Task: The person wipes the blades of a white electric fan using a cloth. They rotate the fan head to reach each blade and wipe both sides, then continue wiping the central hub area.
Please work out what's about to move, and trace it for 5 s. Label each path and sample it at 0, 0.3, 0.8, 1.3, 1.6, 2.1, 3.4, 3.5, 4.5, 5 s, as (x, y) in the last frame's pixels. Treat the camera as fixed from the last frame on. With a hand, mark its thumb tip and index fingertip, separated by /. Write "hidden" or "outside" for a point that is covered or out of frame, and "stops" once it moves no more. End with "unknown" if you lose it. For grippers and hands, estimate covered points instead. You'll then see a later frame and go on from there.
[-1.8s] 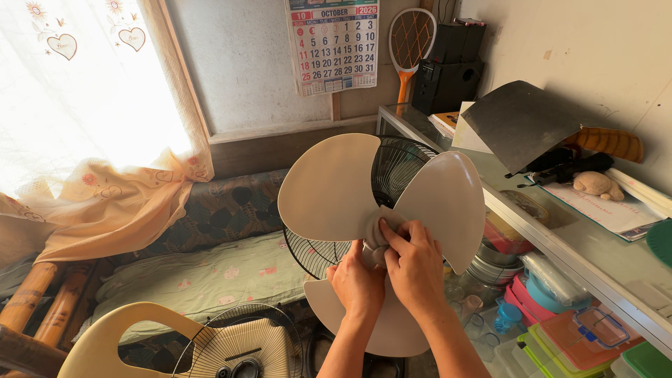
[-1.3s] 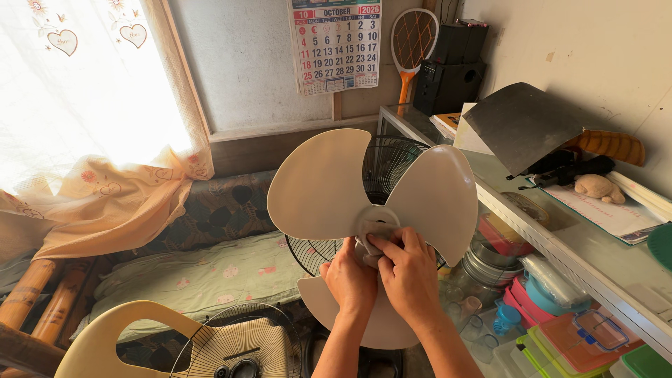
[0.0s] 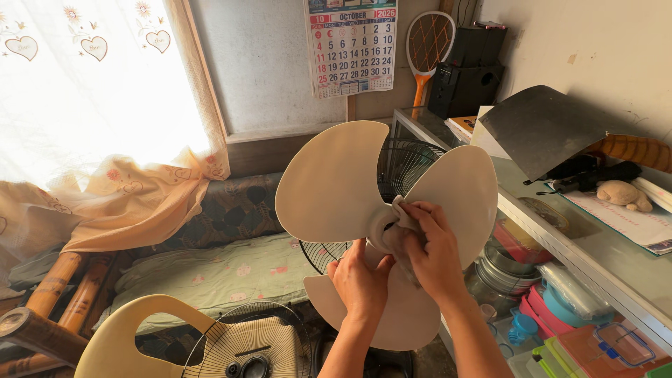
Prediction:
white three-blade fan propeller: (390, 227) (392, 226) (399, 225) (399, 232) (400, 231) (394, 235) (377, 232) (376, 232) (386, 237) (388, 238)
grayish-white wiping cloth: (403, 239) (406, 240) (420, 245) (423, 257) (441, 251) (416, 240) (401, 253) (400, 251) (405, 266) (407, 265)
left hand: (393, 258)/(367, 241) (396, 258)/(371, 235) (407, 259)/(382, 235) (407, 261)/(383, 242) (415, 253)/(385, 244) (404, 264)/(376, 248) (385, 261)/(358, 242) (385, 261)/(356, 237) (372, 264)/(365, 241) (374, 270)/(368, 249)
right hand: (410, 232)/(403, 205) (401, 227)/(408, 206) (415, 225)/(426, 209) (420, 241)/(430, 233) (444, 234)/(451, 220) (416, 238)/(414, 214) (398, 242)/(406, 227) (397, 244)/(406, 226) (399, 261)/(405, 259) (393, 263)/(413, 255)

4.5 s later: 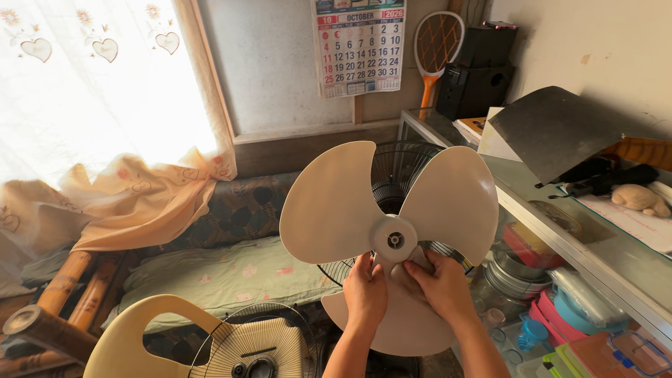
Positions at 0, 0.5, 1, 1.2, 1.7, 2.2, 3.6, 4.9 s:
white three-blade fan propeller: (394, 238) (395, 239) (393, 240) (394, 240) (383, 243) (367, 230) (347, 219) (403, 250)
grayish-white wiping cloth: (413, 268) (415, 266) (414, 264) (415, 265) (410, 271) (411, 271) (438, 290) (473, 282)
left hand: (379, 265)/(373, 242) (381, 271)/(376, 251) (387, 273)/(373, 247) (394, 261)/(382, 252) (383, 254)/(375, 258) (368, 241)/(360, 240) (349, 230)/(343, 231) (403, 263)/(396, 259)
right hand: (407, 262)/(413, 261) (400, 265)/(421, 256) (400, 267)/(421, 254) (408, 264)/(420, 263) (404, 265)/(412, 267) (407, 266)/(414, 274) (435, 276)/(430, 273) (500, 275)/(468, 258)

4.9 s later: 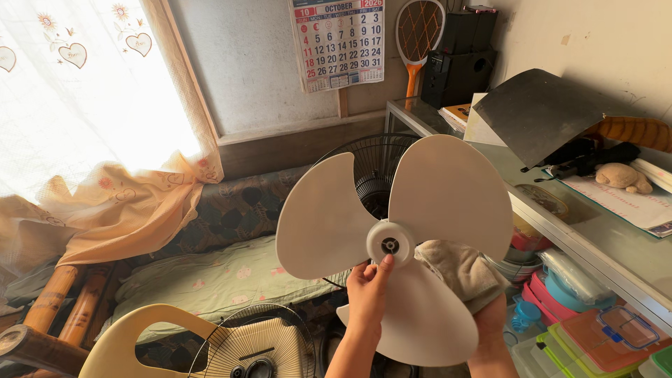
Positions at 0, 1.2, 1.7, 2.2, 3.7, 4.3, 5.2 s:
white three-blade fan propeller: (390, 244) (399, 259) (390, 257) (377, 256) (361, 252) (348, 247) (362, 250)
grayish-white wiping cloth: (460, 271) (437, 264) (444, 264) (447, 271) (447, 283) (473, 275) (446, 277)
left hand: (389, 257)/(384, 253) (399, 271)/(393, 270) (387, 271)/(380, 263) (375, 267)/(368, 263) (360, 264)/(352, 256) (345, 260)/(340, 256) (359, 265)/(353, 255)
right hand: (486, 263)/(453, 247) (439, 264)/(440, 262) (449, 264)/(452, 269) (459, 261)/(459, 255) (456, 283)/(452, 258) (489, 275)/(484, 264) (455, 265)/(455, 252)

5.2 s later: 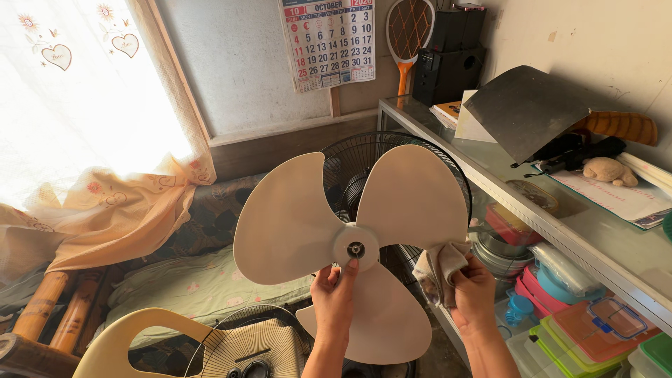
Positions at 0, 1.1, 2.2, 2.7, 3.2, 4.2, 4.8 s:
white three-blade fan propeller: (356, 248) (353, 250) (349, 253) (349, 256) (348, 261) (349, 263) (352, 267)
grayish-white wiping cloth: (440, 272) (441, 274) (432, 285) (436, 281) (445, 270) (448, 240) (450, 235)
left hand: (353, 263)/(347, 252) (351, 264)/(345, 258) (346, 262)/(337, 280) stops
right hand: (448, 260)/(448, 247) (451, 268)/(450, 254) (442, 274)/(439, 270) (447, 272)/(447, 262) (451, 262)/(448, 255) (453, 234)/(450, 230) (456, 229)/(453, 223)

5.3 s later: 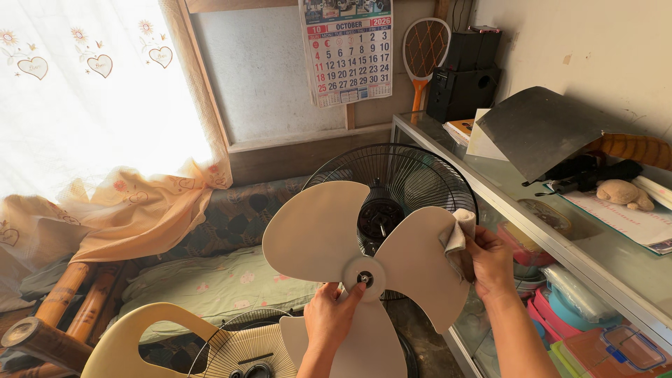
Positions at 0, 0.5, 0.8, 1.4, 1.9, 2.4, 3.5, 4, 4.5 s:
grayish-white wiping cloth: (460, 237) (455, 234) (453, 230) (435, 213) (411, 204) (396, 205) (455, 234) (432, 236) (411, 231)
right hand: (464, 234)/(463, 227) (459, 229)/(457, 225) (457, 226)/(455, 217) (438, 210)/(438, 202) (421, 202)/(420, 191) (406, 204)/(397, 188) (469, 223)/(475, 217) (417, 246)/(432, 228) (404, 245)/(405, 225)

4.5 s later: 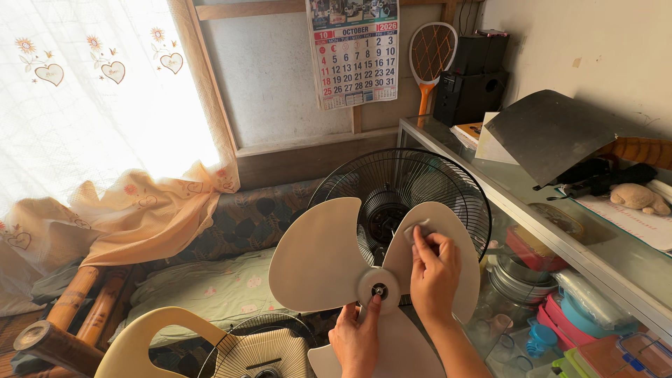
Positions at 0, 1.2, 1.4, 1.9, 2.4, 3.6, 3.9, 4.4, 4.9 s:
white three-blade fan propeller: (378, 291) (369, 288) (370, 291) (377, 296) (386, 290) (377, 264) (383, 261) (382, 259) (374, 269)
grayish-white wiping cloth: (420, 233) (409, 265) (420, 264) (438, 238) (421, 221) (421, 250) (393, 243) (386, 252) (403, 268)
left hand: (376, 295)/(366, 300) (366, 293)/(357, 301) (368, 296)/(358, 302) (375, 301)/(365, 300) (384, 297)/(374, 299) (368, 272)/(362, 277) (359, 267)/(368, 270) (356, 269)/(372, 283) (365, 271)/(362, 283)
right hand: (412, 247)/(414, 228) (411, 284)/(398, 265) (426, 287)/(411, 263) (442, 259)/(432, 235) (419, 237)/(414, 217) (432, 256)/(431, 232) (394, 267)/(387, 239) (387, 285)/(377, 257) (411, 273)/(406, 258)

